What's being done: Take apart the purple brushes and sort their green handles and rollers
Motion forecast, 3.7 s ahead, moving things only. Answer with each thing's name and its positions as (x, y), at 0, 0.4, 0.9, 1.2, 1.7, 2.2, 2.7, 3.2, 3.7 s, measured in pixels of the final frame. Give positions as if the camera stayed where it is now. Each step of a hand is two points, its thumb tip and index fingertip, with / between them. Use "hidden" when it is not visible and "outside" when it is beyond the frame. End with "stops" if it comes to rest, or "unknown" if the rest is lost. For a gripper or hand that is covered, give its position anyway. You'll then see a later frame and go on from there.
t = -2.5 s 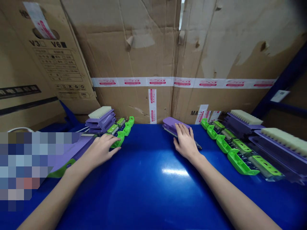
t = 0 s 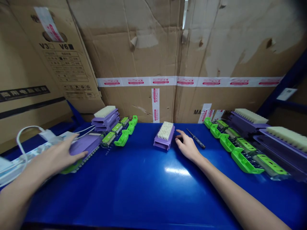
purple brush with white bristles: (165, 135) (165, 135) (165, 135) (165, 135) (166, 140) (106, 140) (86, 143) (92, 144) (91, 145)
purple brush with green end: (82, 151) (114, 140) (146, 128) (152, 125) (149, 127) stops
right hand: (177, 139)/(175, 130) (177, 139)/(175, 129) (177, 139)/(175, 129) (178, 138)/(176, 129) (192, 129)/(191, 122) (190, 131)/(188, 123) (189, 131)/(186, 124) stops

